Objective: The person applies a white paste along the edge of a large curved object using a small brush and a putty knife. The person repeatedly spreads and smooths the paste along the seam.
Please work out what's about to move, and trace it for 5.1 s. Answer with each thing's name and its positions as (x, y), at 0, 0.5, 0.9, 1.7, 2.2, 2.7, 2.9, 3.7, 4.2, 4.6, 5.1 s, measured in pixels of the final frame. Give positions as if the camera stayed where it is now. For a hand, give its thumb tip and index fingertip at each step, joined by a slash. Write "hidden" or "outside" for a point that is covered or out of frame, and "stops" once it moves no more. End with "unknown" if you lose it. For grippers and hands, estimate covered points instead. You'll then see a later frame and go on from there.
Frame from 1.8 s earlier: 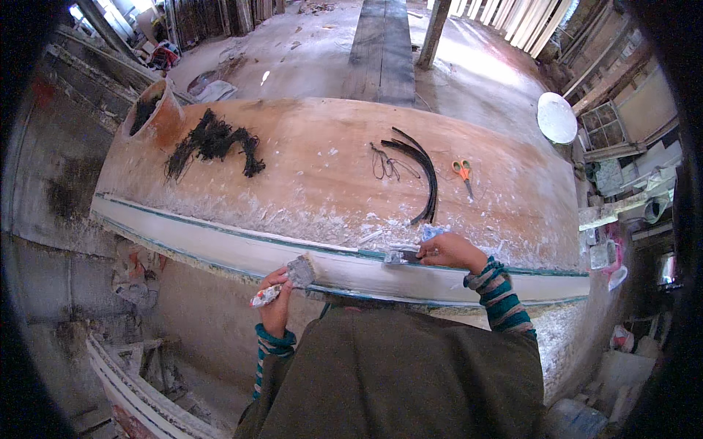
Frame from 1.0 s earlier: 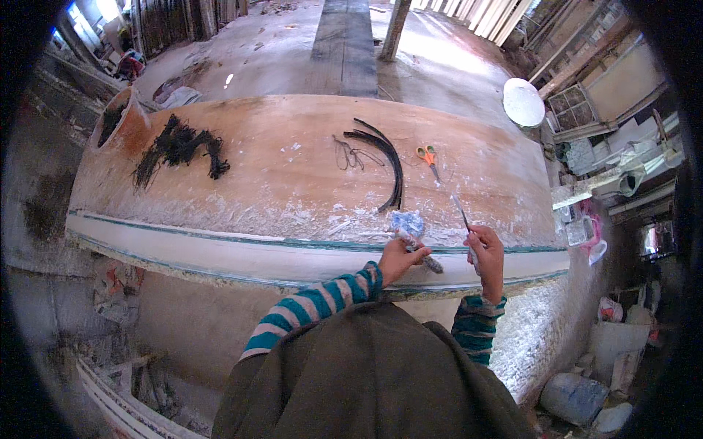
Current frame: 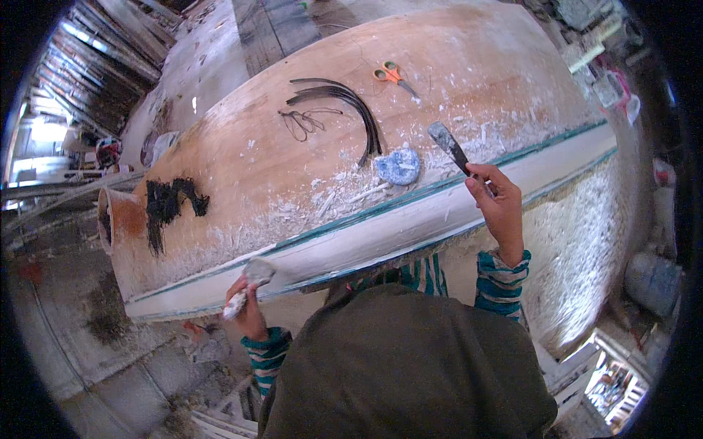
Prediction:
plaster-caked paintbrush: (250, 285) (261, 255) (262, 254) (309, 236) (204, 308) (239, 286) (237, 288) (243, 287) (241, 296) stops
putty knife: (460, 159) (430, 259) (429, 274) (402, 192) (336, 222) (300, 228) (309, 225) (267, 240) (277, 242) (279, 237) (259, 228)
left hand: (251, 286)/(243, 282) (263, 260)/(256, 252) (264, 257)/(258, 248) (305, 237)/(304, 235) (201, 307)/(200, 305) (238, 289)/(235, 284) (237, 290)/(234, 284) (244, 288)/(241, 283) (243, 295)/(238, 291) stops
right hand: (468, 181)/(467, 169) (428, 283)/(435, 272) (425, 297)/(434, 287) (411, 211)/(412, 195) (353, 223)/(351, 214) (306, 227)/(310, 224) (320, 224)/(323, 217) (279, 241)/(281, 232) (288, 240)/(290, 232) (287, 237)/(290, 229) (267, 229)/(267, 219)

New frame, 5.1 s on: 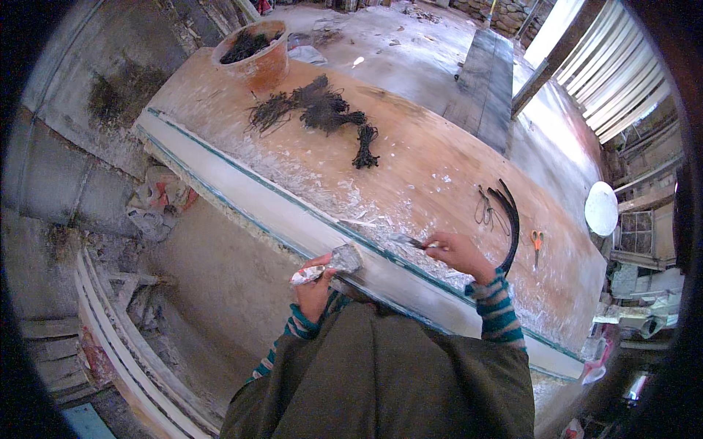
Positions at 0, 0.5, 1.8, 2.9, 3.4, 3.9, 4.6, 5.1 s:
plaster-caked paintbrush: (330, 266) (383, 252) (301, 270) (290, 270) (270, 252) (401, 257) (256, 200) (380, 261)
putty knife: (415, 243) (464, 261) (418, 271) (338, 223) (349, 234) (433, 229) (467, 262) (474, 260)
left hand: (333, 268)/(328, 260) (387, 251)/(381, 246) (299, 268)/(295, 262) (290, 270)/(286, 263) (272, 252)/(270, 244) (407, 269)/(406, 263) (261, 200)/(257, 197) (381, 261)/(378, 258)
right hand: (427, 252)/(426, 244) (462, 282)/(473, 268) (428, 277)/(426, 281) (349, 233)/(353, 236) (355, 242)/(358, 245) (437, 243)/(435, 239) (469, 278)/(467, 274) (476, 276)/(474, 272)

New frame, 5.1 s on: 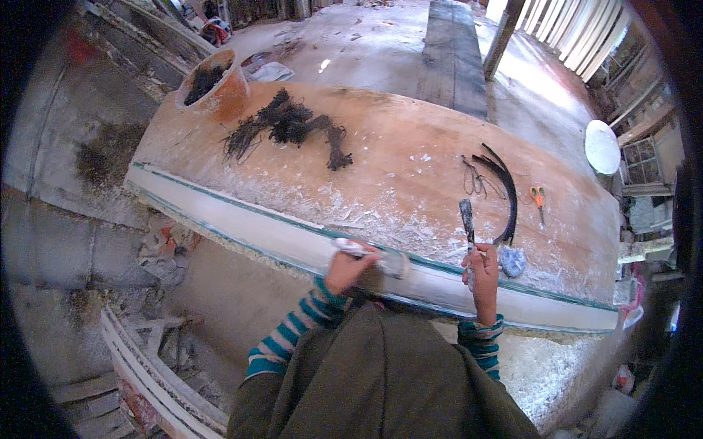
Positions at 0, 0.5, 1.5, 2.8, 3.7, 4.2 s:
plaster-caked paintbrush: (373, 256) (261, 216) (211, 218) (218, 228) stops
putty knife: (469, 234) (423, 226) (327, 226) (283, 210) (285, 207) (356, 231)
left hand: (373, 256)/(371, 254) (257, 217)/(255, 213) (210, 215)/(207, 213) (218, 225)/(216, 223) stops
right hand: (475, 250)/(472, 247) (429, 244)/(428, 241) (343, 233)/(348, 226) (293, 219)/(299, 211) (299, 211)/(305, 205) (368, 233)/(373, 235)

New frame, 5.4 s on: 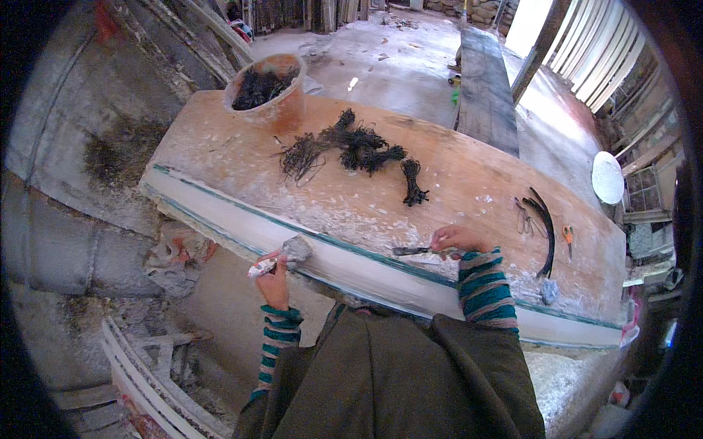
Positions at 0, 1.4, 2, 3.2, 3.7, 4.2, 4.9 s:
plaster-caked paintbrush: (281, 258) (282, 258) (257, 249) hidden (259, 242) (259, 221) (308, 236)
putty knife: (417, 250) (401, 232) (320, 228) (315, 230) (312, 201) (388, 224) (381, 228)
left hand: (283, 256)/(277, 252) (284, 257)/(277, 254) (260, 249)/(255, 245) unknown
right hand: (435, 250)/(435, 252) (400, 241)/(402, 237) (332, 238)/(329, 232) (324, 238)/(322, 233) (320, 211)/(318, 204) (390, 241)/(391, 230) (384, 249)/(385, 236)

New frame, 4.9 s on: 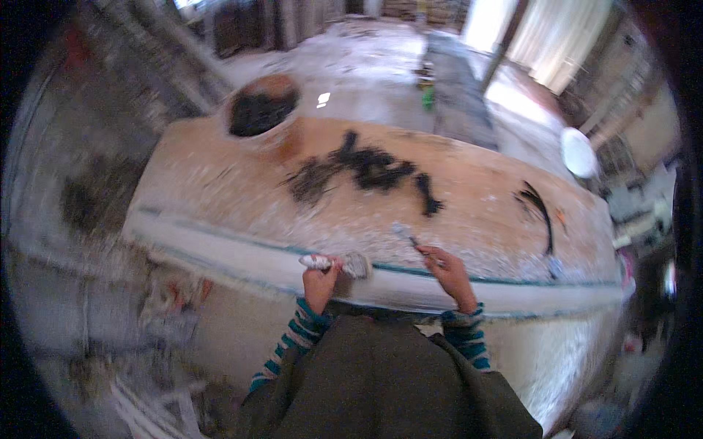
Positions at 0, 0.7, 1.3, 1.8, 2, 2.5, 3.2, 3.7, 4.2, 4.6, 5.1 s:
plaster-caked paintbrush: (337, 264) (284, 283) (227, 269) (235, 267) (240, 270) (236, 280) (240, 280) (266, 252) (276, 259) (213, 249) (292, 254)
putty knife: (415, 243) (358, 255) (362, 248) (363, 238) (343, 243) (315, 251) (261, 238) (351, 248) (348, 232) (410, 243) (372, 242)
left hand: (335, 263)/(330, 263) (282, 283)/(272, 280) (229, 270)/(222, 264) (237, 267)/(231, 260) (240, 271)/(234, 264) (238, 281)/(230, 276) (243, 280)/(237, 275) (264, 248)/(263, 248) (275, 255)/(275, 255) (209, 241)/(208, 249) (283, 245)/(282, 248)
right hand: (423, 261)/(419, 250) (369, 257)/(366, 253) (376, 243)/(375, 245) (371, 239)/(373, 242) (359, 244)/(361, 246) (332, 257)/(326, 249) (277, 242)/(275, 236) (353, 247)/(359, 246) (342, 227)/(347, 226) (405, 241)/(409, 238) (380, 250)/(384, 246)

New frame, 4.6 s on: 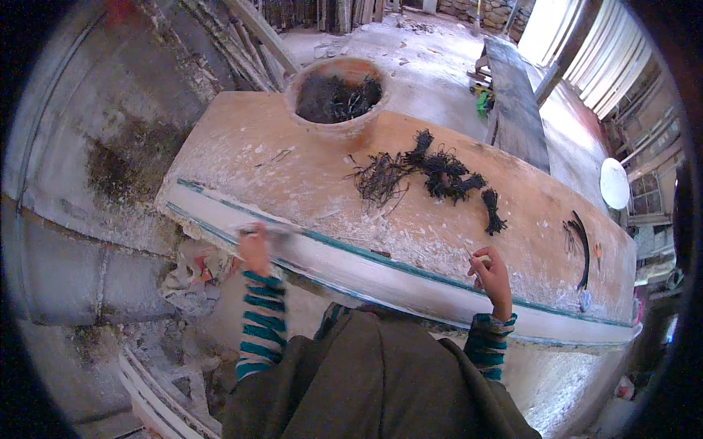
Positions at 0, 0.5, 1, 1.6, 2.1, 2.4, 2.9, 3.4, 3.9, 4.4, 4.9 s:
plaster-caked paintbrush: (265, 234) (354, 253) (214, 220) (226, 219) (228, 220) (228, 220) (228, 221) (227, 223) stops
putty knife: (475, 261) (439, 254) (341, 242) (343, 232) (315, 232) (308, 231) (307, 224) (282, 218) (287, 212) (296, 214) (345, 225)
left hand: (263, 225)/(258, 232) (346, 243)/(343, 244) (218, 216)/(214, 216) (229, 217)/(225, 215) (230, 217)/(226, 216) (229, 218)/(226, 216) (229, 218)/(226, 217) (227, 222)/(224, 220) stops
right hand: (471, 258)/(474, 256) (447, 263)/(449, 260) (355, 256)/(357, 247) (346, 240)/(349, 235) (328, 242)/(331, 236) (323, 242)/(325, 235) (313, 232)/(316, 227) (294, 227)/(297, 222) (293, 219)/(296, 215) (297, 222)/(301, 217) (350, 228)/(360, 230)

